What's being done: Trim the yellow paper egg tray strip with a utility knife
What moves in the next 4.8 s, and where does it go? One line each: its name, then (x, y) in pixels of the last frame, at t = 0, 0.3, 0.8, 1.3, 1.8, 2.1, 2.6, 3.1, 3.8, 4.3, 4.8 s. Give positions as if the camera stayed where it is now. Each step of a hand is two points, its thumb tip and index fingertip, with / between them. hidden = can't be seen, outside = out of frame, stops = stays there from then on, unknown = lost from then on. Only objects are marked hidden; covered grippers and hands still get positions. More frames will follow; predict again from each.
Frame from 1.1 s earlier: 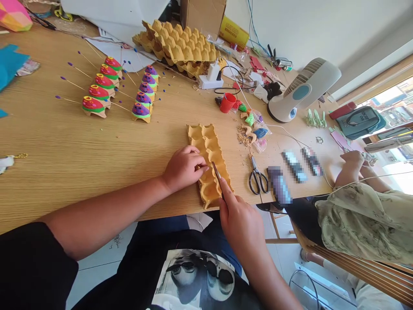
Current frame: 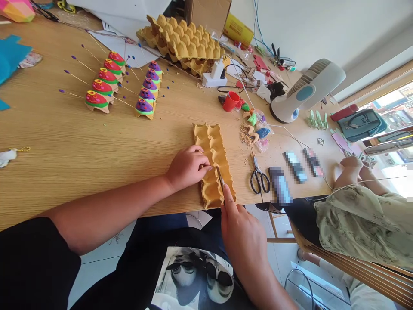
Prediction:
utility knife: (221, 181) (223, 185) (223, 179) (222, 180) (225, 179) (221, 177) (222, 178) (220, 175) (221, 176) (219, 171) (218, 169)
right hand: (227, 211)/(226, 187) (232, 212)/(229, 189) (229, 203)/(229, 182) (229, 205)/(227, 183) (231, 204)/(230, 182) (228, 202)/(227, 180) (228, 203)/(227, 181) (226, 202)/(224, 178) (227, 203)/(224, 179) (226, 202)/(224, 177) (225, 199)/(224, 175)

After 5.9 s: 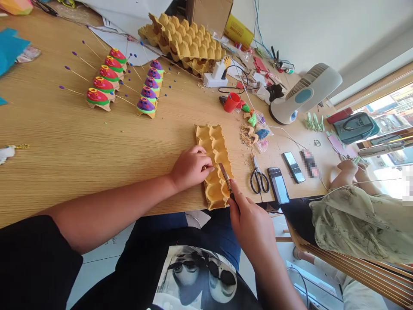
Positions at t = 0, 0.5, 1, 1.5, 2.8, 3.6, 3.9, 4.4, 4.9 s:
utility knife: (226, 178) (225, 178) (224, 177) (221, 170) (223, 176) (222, 173) (221, 172) (224, 182) (227, 179)
right hand: (234, 201)/(233, 181) (233, 204)/(232, 183) (229, 202)/(227, 178) (228, 200)/(227, 178) (229, 201)/(227, 177) (230, 200)/(227, 177) (231, 202)/(227, 178) (234, 216)/(229, 189) (236, 204)/(234, 181)

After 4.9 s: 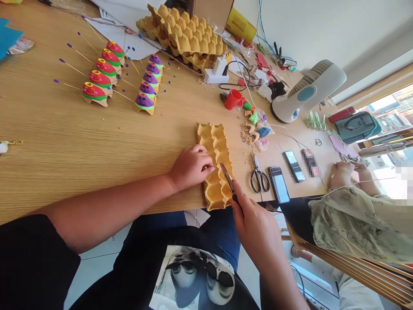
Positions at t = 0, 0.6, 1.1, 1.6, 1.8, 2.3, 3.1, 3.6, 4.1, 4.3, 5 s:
utility knife: (228, 178) (227, 181) (227, 181) (225, 177) (225, 179) (225, 176) (224, 175) (223, 171) (221, 168) stops
right hand: (236, 204)/(235, 180) (234, 207)/(233, 184) (234, 207)/(233, 184) (231, 205)/(230, 182) (231, 207)/(229, 182) (231, 202)/(231, 180) (231, 201)/(230, 179) (231, 201)/(227, 176) stops

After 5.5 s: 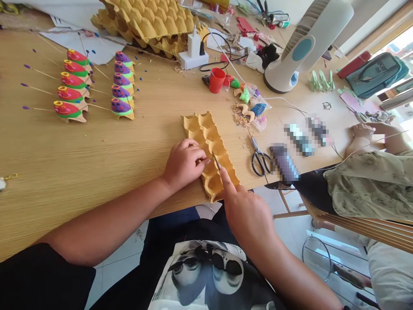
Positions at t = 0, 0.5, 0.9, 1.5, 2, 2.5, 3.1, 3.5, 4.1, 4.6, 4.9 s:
utility knife: (217, 164) (218, 161) (217, 161) (222, 172) (221, 169) (222, 168) (222, 168) (218, 162) (220, 167) (217, 161) (217, 160)
right hand: (230, 194)/(222, 168) (230, 194)/(224, 168) (230, 193)/(224, 168) (238, 207)/(228, 178) (236, 196)/(229, 170) (237, 196)/(230, 171) (236, 196)/(228, 171) (234, 199)/(226, 172) (231, 198)/(224, 171) (231, 195)/(225, 169) (230, 193)/(225, 168)

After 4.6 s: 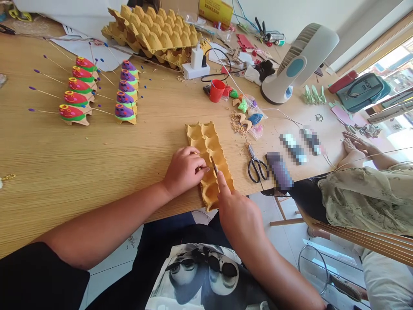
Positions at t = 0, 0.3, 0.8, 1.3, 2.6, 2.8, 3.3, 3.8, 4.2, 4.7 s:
utility knife: (215, 168) (215, 167) (219, 179) (223, 177) (217, 172) (219, 177) (216, 168) (216, 171) (217, 173) (216, 164)
right hand: (228, 201)/(222, 176) (227, 200)/(222, 175) (234, 216)/(226, 187) (234, 206)/(231, 181) (229, 205)/(224, 179) (229, 207)/(223, 181) (225, 196)/(223, 173) (226, 201)/(220, 174) (231, 203)/(222, 176) (229, 193)/(222, 170)

